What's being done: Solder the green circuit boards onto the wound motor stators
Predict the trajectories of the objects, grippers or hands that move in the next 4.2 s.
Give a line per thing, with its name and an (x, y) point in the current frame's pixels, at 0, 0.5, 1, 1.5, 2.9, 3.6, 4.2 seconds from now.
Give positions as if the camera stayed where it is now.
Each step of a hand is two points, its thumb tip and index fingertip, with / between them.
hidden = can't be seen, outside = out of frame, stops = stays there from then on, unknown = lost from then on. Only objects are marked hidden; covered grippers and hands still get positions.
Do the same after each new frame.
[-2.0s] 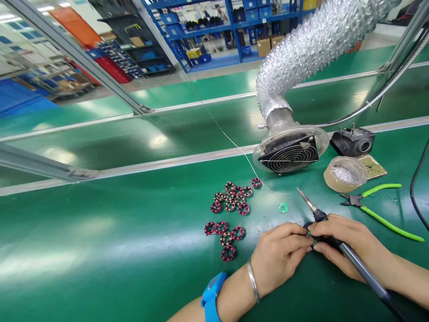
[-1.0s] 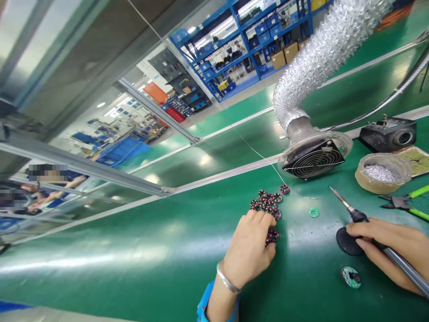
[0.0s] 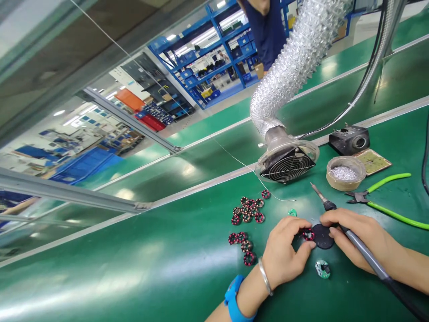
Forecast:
soldering iron: (349, 233) (354, 233) (341, 240) (337, 247) (338, 235) (345, 244) (350, 236)
red wound motor stator: (308, 234) (321, 234) (320, 234) hidden (321, 235) stops
small round green circuit board: (293, 213) (293, 213) (293, 213) (293, 213) (292, 212) (310, 236) (306, 251)
left hand: (312, 243)/(313, 229) (309, 244)/(314, 231) (323, 250)/(310, 224) (318, 254)/(306, 230) (291, 217)/(295, 210) (310, 230)/(306, 220) (302, 255)/(305, 247)
right hand: (336, 229)/(322, 225) (339, 228)/(324, 221) (331, 237)/(314, 234) (325, 240)/(314, 242) (336, 242)/(316, 231) (326, 238)/(313, 237) (331, 228)/(319, 223)

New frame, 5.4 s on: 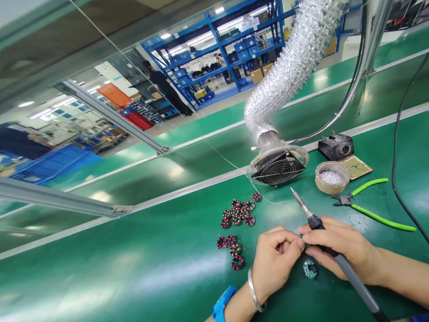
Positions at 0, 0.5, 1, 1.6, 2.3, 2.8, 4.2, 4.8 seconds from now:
soldering iron: (332, 250) (329, 253) (333, 234) (323, 240) (328, 244) (338, 237) (348, 258) (326, 239)
left hand: (302, 239)/(304, 252) (299, 240)/(300, 250) (303, 251)/(314, 255) (299, 242)/(302, 244) (302, 240)/(303, 244) (300, 242)/(302, 248) (299, 242)/(301, 247) (302, 246)/(304, 248)
right hand: (314, 246)/(303, 242) (318, 245)/(301, 243) (317, 235)/(305, 226) (310, 242)/(297, 239) (315, 241)/(298, 239) (326, 239)/(307, 224) (338, 256)/(322, 250) (312, 232)/(296, 229)

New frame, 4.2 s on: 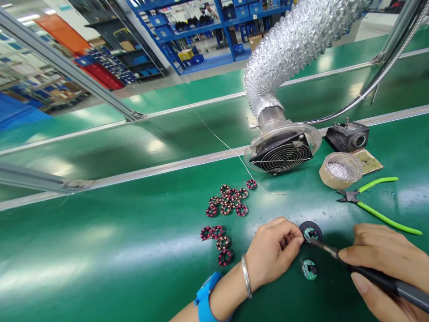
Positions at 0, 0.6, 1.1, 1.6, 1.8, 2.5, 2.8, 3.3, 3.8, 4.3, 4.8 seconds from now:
soldering iron: (375, 276) (336, 243) (336, 252) (352, 250) (375, 259) (371, 263) (371, 263) (352, 253) (338, 245) (337, 251) (336, 256)
left hand: (299, 240)/(301, 245) (302, 245)/(304, 247) (303, 241)/(298, 242) (298, 242)/(299, 245) (298, 241)/(300, 244) (298, 241)/(300, 245) (297, 241)/(300, 245) (304, 249)/(302, 236) (311, 247)/(307, 231) (307, 243)/(300, 246) (300, 242)/(299, 245)
right hand: (356, 269)/(341, 263) (317, 232)/(301, 229) (320, 240)/(303, 239) (334, 245)/(318, 228) (353, 256)/(332, 240) (352, 254)/(337, 254) (353, 256)/(339, 255) unknown

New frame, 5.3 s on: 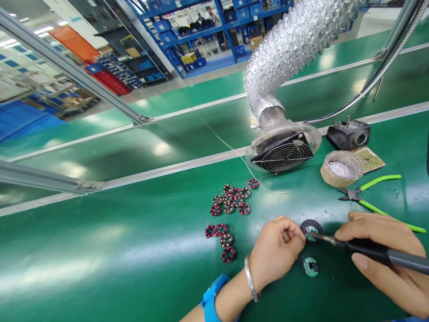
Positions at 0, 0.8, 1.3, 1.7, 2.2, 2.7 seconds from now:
soldering iron: (372, 251) (370, 255) (374, 250) (346, 241) (346, 237) (338, 242)
small round green circuit board: (311, 233) (311, 233) (311, 233) (312, 232) (320, 232) (313, 236)
left hand: (299, 239)/(303, 242) (301, 240)/(304, 242) (301, 240)/(303, 243) (300, 240)/(303, 241) (311, 239)/(314, 238) (304, 242)/(314, 238)
right hand: (357, 253)/(338, 244) (351, 251)/(337, 251) (362, 249)/(344, 241) (324, 237)/(312, 229) (326, 238)/(316, 227) (319, 236)/(307, 231)

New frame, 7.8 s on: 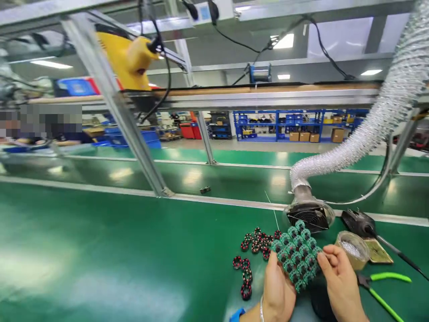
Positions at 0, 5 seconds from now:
panel of green circuit boards: (297, 256) (302, 269)
left hand: (283, 241)/(298, 237) (306, 252)/(301, 254)
right hand: (317, 252)/(320, 251) (308, 248)/(306, 255)

